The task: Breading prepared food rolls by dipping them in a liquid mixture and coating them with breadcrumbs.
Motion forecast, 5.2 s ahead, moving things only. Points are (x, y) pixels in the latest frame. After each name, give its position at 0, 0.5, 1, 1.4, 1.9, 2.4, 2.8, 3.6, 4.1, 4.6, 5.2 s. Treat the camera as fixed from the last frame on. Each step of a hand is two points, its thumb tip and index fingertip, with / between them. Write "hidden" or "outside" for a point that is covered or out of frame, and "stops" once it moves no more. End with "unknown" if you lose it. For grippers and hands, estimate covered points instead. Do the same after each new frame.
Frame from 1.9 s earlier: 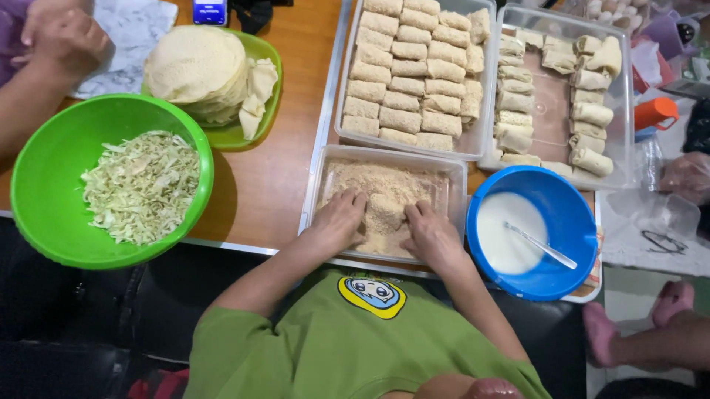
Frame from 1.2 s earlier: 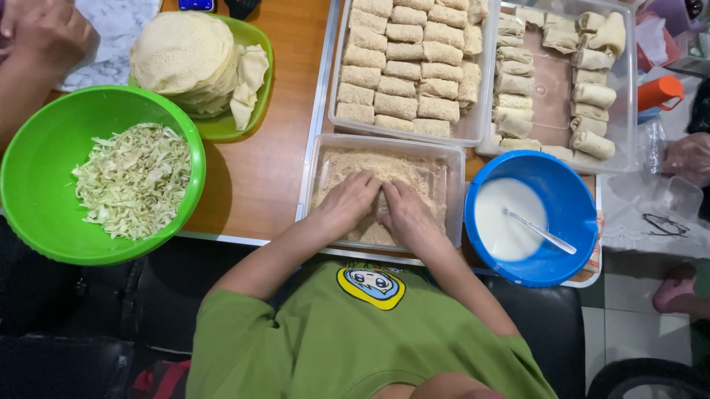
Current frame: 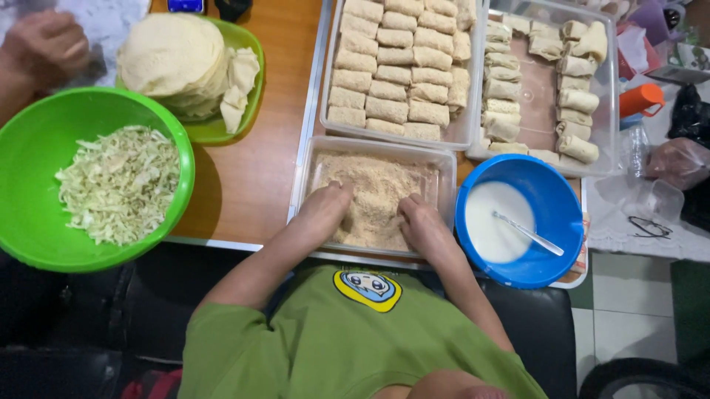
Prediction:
left hand: (340, 216)/(344, 194) (359, 211)/(362, 190) (363, 221)/(362, 199) (361, 216)/(363, 199) (366, 214)/(361, 201) (367, 210)/(361, 199) (370, 205)/(361, 199) (370, 207)/(375, 202) (370, 210)/(371, 198) (373, 211)/(374, 200) (372, 219)/(378, 207)
right hand: (402, 222)/(401, 212) (370, 220)/(375, 196) (370, 224)/(375, 202) (374, 222)/(374, 199) (378, 216)/(379, 197) (379, 210)/(378, 191) (376, 214)/(378, 193) (380, 203)/(384, 186) (376, 211)/(374, 194) (385, 210)/(381, 198) (400, 198)/(384, 201)

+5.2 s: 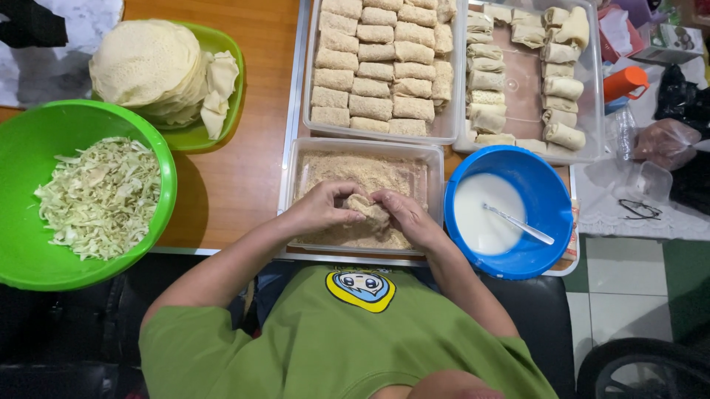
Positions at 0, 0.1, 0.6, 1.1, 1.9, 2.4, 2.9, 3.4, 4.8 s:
breadcrumb-coated roll: (366, 209) (366, 210) (360, 205) (362, 202) (359, 199) (367, 203) (366, 209) (362, 208) (335, 117)
left hand: (361, 219)/(367, 207) (362, 220)/(369, 206) (361, 213)/(362, 199) (362, 207)/(362, 196) (364, 211)/(364, 182) (363, 212)/(367, 192) (364, 222)/(367, 203) (362, 222)/(369, 209) (326, 118)/(323, 116)
right hand: (389, 196)/(372, 199) (383, 200)/(370, 203) (371, 218)/(370, 202) (370, 215)/(367, 195) (368, 214)/(365, 195) (372, 218)/(373, 191) (370, 222)/(370, 199) (378, 218)/(378, 193) (375, 225)/(372, 206)

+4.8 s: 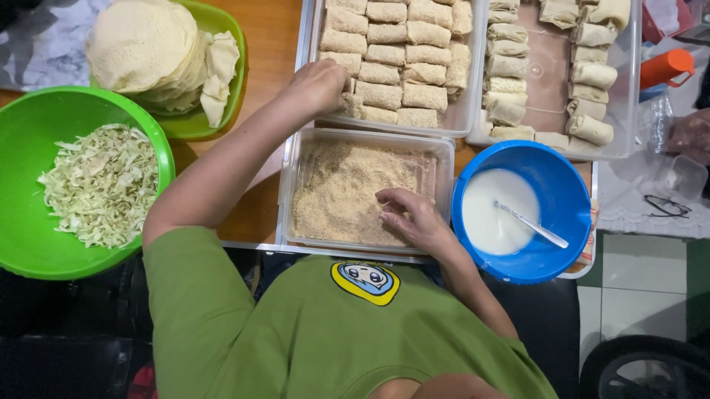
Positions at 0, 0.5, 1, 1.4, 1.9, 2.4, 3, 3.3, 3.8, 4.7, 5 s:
pale wrapped roll: (507, 67) (507, 67) (507, 67) (507, 67) (507, 79) (510, 78) (516, 71) (553, 81) (519, 208) (504, 212) (504, 212)
metal fork: (531, 225) (531, 225) (531, 225) (531, 225) (523, 220) (498, 214) (509, 230) (533, 211) (544, 227) (518, 228) (548, 228)
left hand: (334, 103)/(331, 100) (323, 85)/(326, 95) (383, 88)/(383, 90) (488, 90)/(489, 88) (494, 76)/(497, 71) (496, 72)/(502, 59) (496, 66)/(498, 59) (537, 91)/(530, 70) (495, 206)/(500, 200) (496, 187)/(491, 182) (490, 188)/(485, 185)
right hand: (382, 217)/(380, 197) (392, 211)/(391, 200) (391, 221)/(384, 202) (444, 231)/(446, 218) (525, 232)/(535, 216) (515, 230)/(509, 220) (513, 233)/(510, 231) (551, 223)/(543, 221) (565, 241)/(553, 236) (530, 241)/(523, 233) (568, 241)/(561, 242)

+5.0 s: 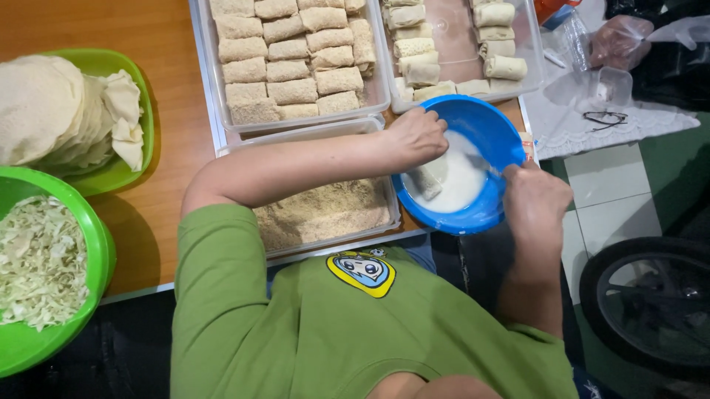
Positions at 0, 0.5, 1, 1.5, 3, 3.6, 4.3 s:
metal fork: (494, 171) (460, 193) (466, 170) (479, 160) (479, 160) (473, 172) (484, 171)
left hand: (429, 147)/(424, 146) (421, 148)/(421, 144) (423, 145)/(421, 140) (423, 145)/(419, 142) (425, 148)/(421, 146) (425, 159)/(419, 156) (427, 132)/(420, 129)
right hand: (515, 178)/(510, 180) (488, 204)/(481, 197) (488, 179)/(480, 180) (499, 168)/(497, 169) (494, 173)/(493, 170) (486, 182)/(489, 180) (504, 184)/(501, 187)

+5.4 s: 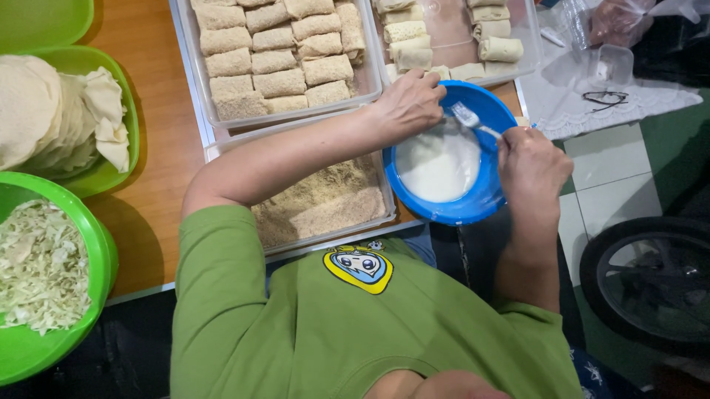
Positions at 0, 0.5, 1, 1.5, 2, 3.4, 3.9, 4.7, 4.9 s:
pale wrapped roll: (422, 147) (422, 147) (422, 147) (422, 147) (421, 203) hidden (412, 240) (426, 233) (427, 239)
metal fork: (486, 130) (487, 135) (484, 149) (465, 176) (486, 178) (480, 159) (479, 154) (480, 151) (476, 149)
left hand: (426, 117)/(416, 112) (443, 124)/(433, 122) (436, 130)/(428, 128) (428, 153)/(422, 149) (428, 169)/(423, 167) (430, 186)/(432, 185) (428, 191)/(443, 191) (435, 186)/(439, 185) (433, 186)/(444, 186)
right hand: (499, 141)/(506, 143) (503, 138)/(504, 147) (498, 150)/(501, 153) (479, 182)/(479, 179) (502, 187)/(507, 185) (494, 168)/(500, 166) (492, 162)/(497, 161) stops

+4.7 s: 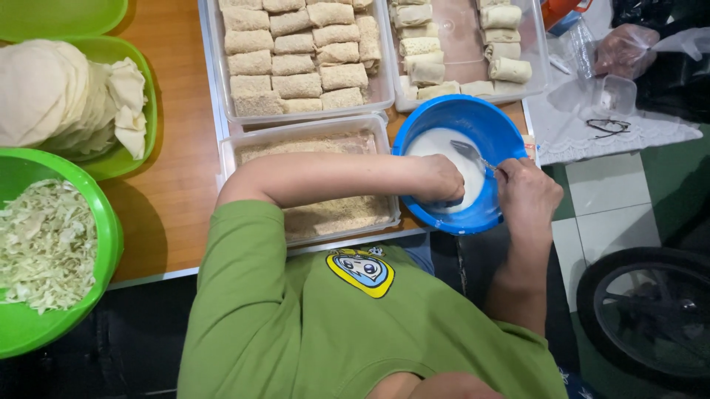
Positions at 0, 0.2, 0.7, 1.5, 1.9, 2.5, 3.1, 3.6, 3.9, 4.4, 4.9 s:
pale wrapped roll: (446, 202) (449, 198) (462, 175) (460, 178) (446, 184) (379, 171) (190, 169) (154, 223) (169, 246) (223, 215) (238, 210)
metal fork: (486, 163) (483, 161) (485, 164) (483, 167) (479, 168) (475, 180) (467, 172) stops
left hand: (441, 194)/(444, 193) (439, 193)/(449, 194) (459, 159)/(473, 148) (466, 153)/(473, 137) (463, 156)/(469, 141) (436, 126)/(443, 111) (269, 121)/(264, 105) (284, 152)/(280, 142) (318, 172)/(311, 160) (279, 178)/(286, 149) (283, 195)/(279, 169)
right hand: (497, 172)/(503, 171) (494, 169)/(499, 169) (495, 168)/(498, 167) (486, 170)/(489, 164) (484, 170)/(486, 165) (490, 176)/(487, 167) (312, 209)/(278, 188) (344, 179)/(339, 176) (335, 161)/(332, 153) (341, 191)/(320, 153) (358, 180)/(351, 175)

